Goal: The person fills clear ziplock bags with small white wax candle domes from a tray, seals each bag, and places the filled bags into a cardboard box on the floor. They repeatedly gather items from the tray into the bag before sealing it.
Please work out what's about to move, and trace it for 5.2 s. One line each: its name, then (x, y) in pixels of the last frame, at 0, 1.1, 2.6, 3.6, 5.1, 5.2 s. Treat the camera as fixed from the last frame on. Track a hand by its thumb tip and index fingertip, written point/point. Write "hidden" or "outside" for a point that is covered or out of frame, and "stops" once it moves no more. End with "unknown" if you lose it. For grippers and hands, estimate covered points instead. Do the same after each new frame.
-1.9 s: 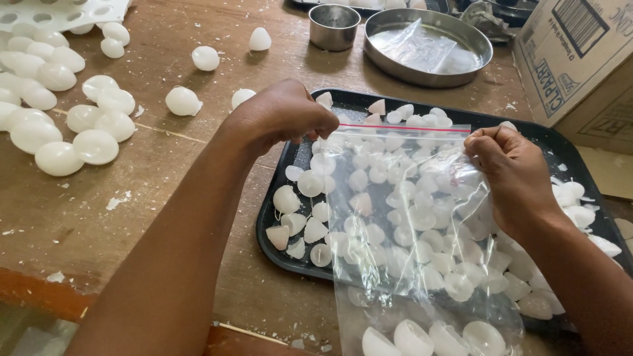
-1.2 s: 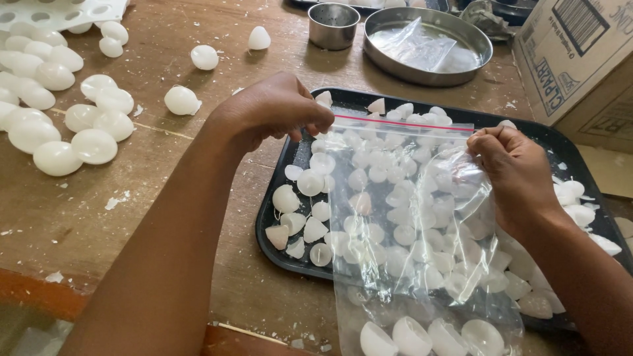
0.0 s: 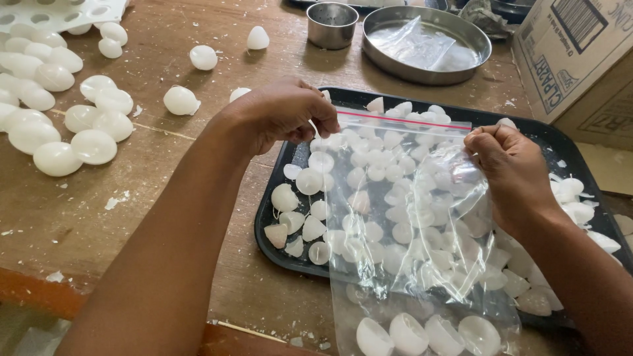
red-striped ziplock bag with four wax domes: (415, 243) (416, 246) (420, 253) stops
left hand: (333, 124)/(332, 129) (364, 135)/(358, 134) (387, 149)/(386, 138) (394, 149)/(388, 140) (415, 149)/(403, 141) (411, 148)/(398, 142)
right hand: (470, 138)/(467, 140) (463, 137)/(461, 140) (415, 162)/(417, 151) (426, 162)/(428, 151) (430, 159)/(438, 151) (431, 160)/(438, 151)

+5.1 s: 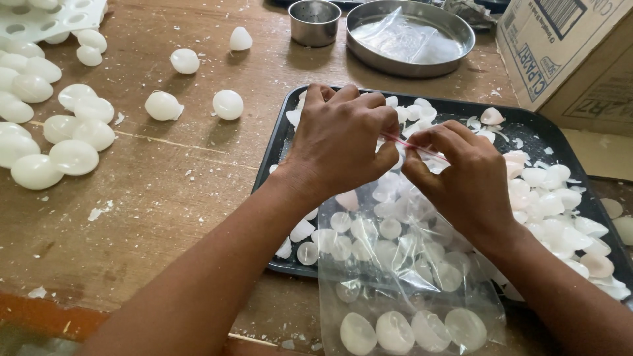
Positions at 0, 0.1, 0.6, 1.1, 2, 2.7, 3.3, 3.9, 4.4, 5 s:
red-striped ziplock bag with four wax domes: (404, 252) (404, 252) (405, 252) (403, 252) (400, 250) (403, 252) (403, 249) (416, 227) (367, 175) (423, 71)
left hand: (394, 143)/(382, 136) (390, 143)/(377, 137) (396, 144)/(388, 138) (397, 140)/(388, 135) (402, 141)/(393, 133) (407, 143)/(397, 134) (411, 137)/(401, 131) (372, 137)/(355, 123) (324, 40)/(316, 36) (369, 110)/(367, 133)
right hand: (410, 153)/(417, 144) (411, 154)/(417, 144) (410, 153)/(419, 144) (414, 151)/(419, 139) (420, 147)/(424, 138) (424, 148)/(428, 139) (425, 146)/(430, 134) (505, 110)/(491, 117) (440, 198)/(406, 190) (481, 98)/(459, 104)

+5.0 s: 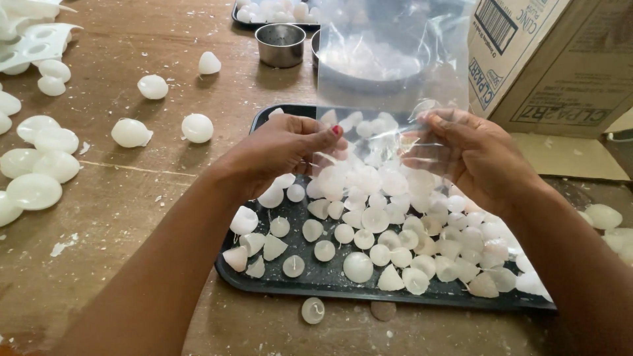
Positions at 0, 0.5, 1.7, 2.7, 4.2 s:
red-striped ziplock bag with four wax domes: (388, 94) (398, 101) (378, 97) (394, 144) (111, 285)
left hand: (340, 132)/(340, 152) (319, 116)/(306, 102) (345, 143)/(352, 92) (374, 106)/(356, 92) outside
right hand: (441, 117)/(423, 123) (442, 124)/(461, 100) (435, 119)/(446, 93) (457, 127)/(453, 124) (242, 268)/(239, 218)

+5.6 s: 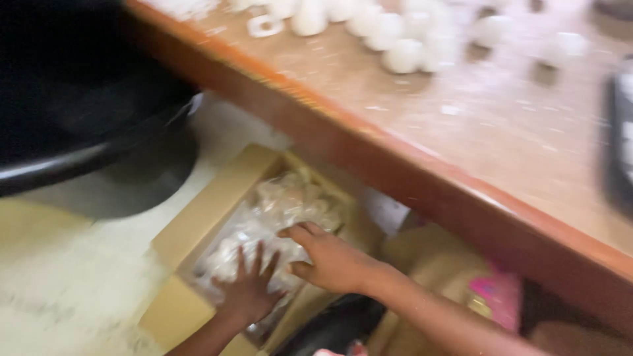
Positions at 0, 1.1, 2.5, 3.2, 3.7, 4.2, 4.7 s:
left hand: (288, 297)/(278, 254) outside outside outside outside outside outside
right hand: (293, 270)/(282, 234) outside outside outside outside outside outside

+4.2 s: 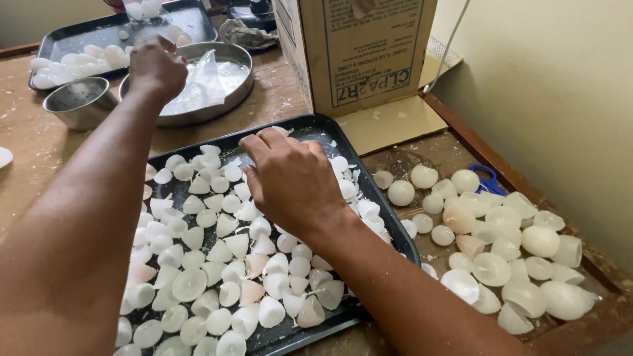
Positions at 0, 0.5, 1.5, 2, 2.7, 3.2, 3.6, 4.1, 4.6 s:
small clear plastic bag: (198, 83) (190, 83) (199, 36) (235, 43) (283, 86) (249, 85) (372, 22) (350, 92) (302, 84)
left hand: (179, 57)/(172, 53) (179, 66)/(183, 68) (197, 51)/(164, 14) (236, 84)/(210, 31) (267, 115)/(255, 78) (199, 132)/(206, 95) (229, 162)/(237, 133) (252, 176)/(261, 156) (279, 195)/(250, 143)
right hand: (243, 171)/(244, 144) (246, 167)/(249, 136) (253, 164)/(257, 131) (259, 157)/(265, 124) (308, 113)/(325, 72) (299, 108)/(306, 91) (360, 90)/(361, 93) (359, 115)/(362, 117) (282, 102)/(282, 134)

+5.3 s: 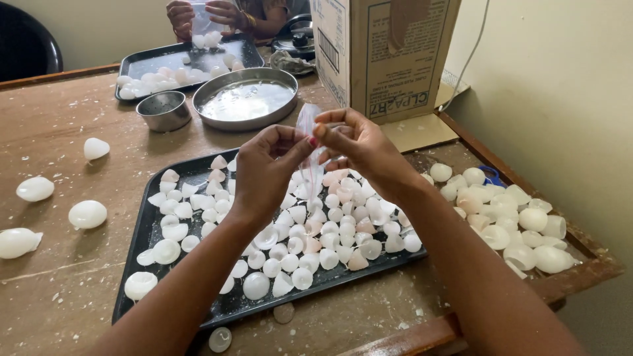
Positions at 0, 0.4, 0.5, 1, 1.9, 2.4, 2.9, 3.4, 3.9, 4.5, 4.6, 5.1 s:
small clear plastic bag: (311, 153) (305, 126) (304, 128) (309, 138) (452, 185) (425, 167) (436, 169) (411, 157) (412, 160) (419, 161) (422, 162) (409, 158)
handful of white wax domes: hidden hidden hidden hidden (539, 233) (494, 211) (540, 210) (510, 221) (535, 223) (521, 216) (505, 190) (415, 155)
left hand: (312, 143)/(307, 143) (307, 147)/(313, 134) (308, 148)/(311, 134) (302, 151)/(283, 123) (411, 209)/(462, 181) (393, 184)/(434, 159) (406, 186)/(438, 157) (384, 176)/(408, 144) (392, 177)/(418, 147) (403, 176)/(418, 150) (406, 178)/(420, 149) (401, 160)/(405, 137)
right hand: (323, 129)/(321, 124) (303, 166)/(317, 109) (308, 160)/(318, 111) (334, 157)/(342, 129) (544, 225)/(548, 211) (480, 210)/(490, 199) (560, 187)/(541, 188) (485, 211)/(496, 216) (501, 223)/(507, 215) (497, 234)/(495, 211) (480, 195)/(478, 184) (425, 137)/(425, 136)

